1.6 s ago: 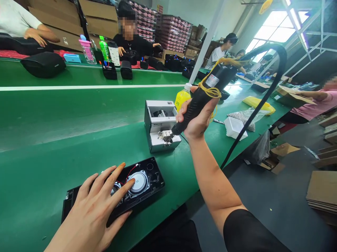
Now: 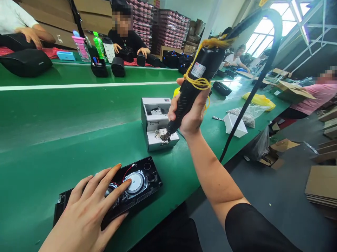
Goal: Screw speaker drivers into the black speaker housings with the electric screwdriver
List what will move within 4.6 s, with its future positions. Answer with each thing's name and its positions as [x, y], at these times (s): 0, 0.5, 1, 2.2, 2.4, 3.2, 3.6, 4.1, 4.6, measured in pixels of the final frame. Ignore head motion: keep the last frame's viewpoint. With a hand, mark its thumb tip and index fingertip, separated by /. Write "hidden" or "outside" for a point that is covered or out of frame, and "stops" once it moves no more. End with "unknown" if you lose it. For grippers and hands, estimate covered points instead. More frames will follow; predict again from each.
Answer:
black electric screwdriver with yellow cord: [194, 87] [192, 89] [191, 89] [165, 161] [165, 162] [162, 171] [161, 177] [234, 103] [194, 94]
left hand: [119, 203]/[130, 182] [120, 203]/[130, 182] [120, 203]/[130, 182] [124, 207]/[130, 184] [125, 207]/[131, 184] [126, 206]/[131, 184] [129, 211]/[133, 184] [119, 201]/[131, 182] [126, 197]/[134, 179]
right hand: [209, 83]/[177, 81] [207, 85]/[176, 85] [208, 84]/[175, 82] [187, 154]/[148, 142] [179, 165]/[153, 142] unknown

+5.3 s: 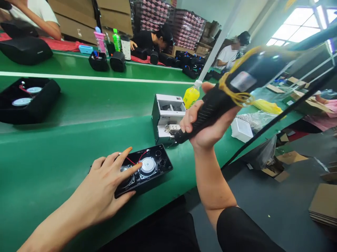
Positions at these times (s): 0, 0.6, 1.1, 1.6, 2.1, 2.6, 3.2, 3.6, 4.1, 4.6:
black electric screwdriver with yellow cord: [224, 99] [167, 144] [163, 143] [144, 168] [143, 161] [216, 90] [207, 95] [209, 103] [177, 133] [157, 147]
left hand: [129, 183]/[141, 164] [132, 188]/[143, 166] [133, 189]/[144, 166] [134, 188]/[140, 173] [132, 188]/[142, 167] [128, 184]/[141, 165] [127, 183]/[142, 164] [123, 189]/[128, 160] [119, 190]/[124, 174] [120, 191]/[124, 176]
right hand: [245, 96]/[203, 85] [185, 149]/[142, 135] [173, 147]/[143, 135] [141, 176]/[119, 166] [160, 166]/[121, 153] [240, 86]/[205, 82] [221, 94]/[193, 91] [227, 100]/[193, 93] unknown

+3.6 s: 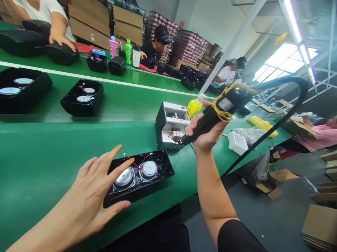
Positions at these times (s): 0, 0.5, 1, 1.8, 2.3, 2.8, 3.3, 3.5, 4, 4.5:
black electric screwdriver with yellow cord: [216, 115] [198, 137] [172, 149] [155, 159] [149, 162] [159, 149] [218, 100] [210, 104] [216, 111] [193, 120]
left hand: [125, 191]/[133, 161] [120, 192]/[127, 175] [121, 193]/[127, 177] [122, 194]/[128, 177] [123, 194]/[130, 178] [120, 192]/[128, 177] [117, 192]/[126, 173] [118, 192]/[126, 174] [116, 194]/[125, 174] [119, 203]/[122, 176]
right hand: [233, 114]/[201, 105] [238, 126]/[188, 117] [191, 155]/[151, 139] [159, 173]/[133, 153] [143, 179]/[126, 158] [167, 159]/[140, 140] [232, 102]/[205, 95] [224, 105]/[198, 99] [231, 113]/[201, 103] unknown

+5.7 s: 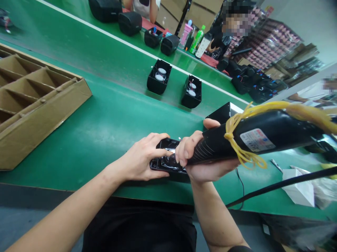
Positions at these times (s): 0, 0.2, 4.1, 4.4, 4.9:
black electric screwdriver with yellow cord: [232, 139] [231, 141] hidden hidden [242, 165]

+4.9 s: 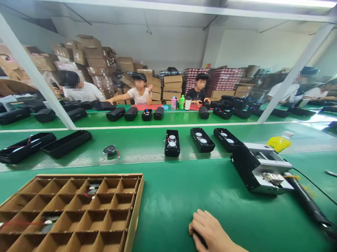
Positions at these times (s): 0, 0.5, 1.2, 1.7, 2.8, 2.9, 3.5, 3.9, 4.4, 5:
black speaker housing: hidden hidden [206, 208] [197, 213] stops
round speaker driver with red wire: [47, 225] [47, 225] [47, 225] [42, 228] outside outside outside outside [210, 212] [200, 211]
round speaker driver with red wire: [93, 189] [93, 189] [93, 189] hidden [272, 236] [286, 250] [263, 235] [274, 236] [238, 195] [212, 206]
right hand: [197, 231]/[192, 234] [217, 209]/[209, 212] [166, 185]/[159, 187] [82, 206]/[79, 198] [243, 211]/[240, 225] [252, 225]/[252, 240] [243, 230]/[239, 226] [278, 249]/[258, 225] [248, 203]/[234, 184] [215, 215]/[206, 199]

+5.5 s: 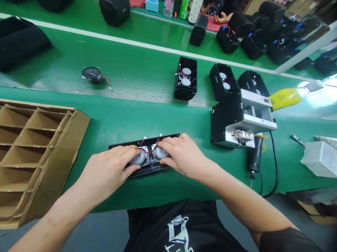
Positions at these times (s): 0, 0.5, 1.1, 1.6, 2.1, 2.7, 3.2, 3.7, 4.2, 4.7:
round speaker driver with red wire: [138, 157] [138, 156] [138, 156] [118, 157] [134, 159] [142, 160] [143, 162] [142, 162] [141, 165] [101, 168]
round speaker driver with red wire: [92, 74] [92, 74] [92, 74] [92, 74] [92, 74] [92, 74] [92, 74] [92, 74] [92, 74] [137, 87]
left hand: [141, 164]/[140, 154] [140, 164]/[140, 155] [137, 164]/[140, 156] [105, 147]/[118, 140] [115, 151]/[130, 143] [127, 149]/[140, 143] [131, 149]/[143, 148] [128, 149]/[140, 146] [128, 153]/[140, 148] [88, 178]/[87, 157]
right hand: [159, 160]/[157, 145] [163, 159]/[159, 147] [162, 161]/[159, 147] [164, 143]/[158, 137] [158, 142]/[159, 146] [163, 146]/[166, 152] [164, 150]/[166, 155] [162, 146]/[162, 151] [153, 151]/[163, 143] [125, 84]/[125, 76]

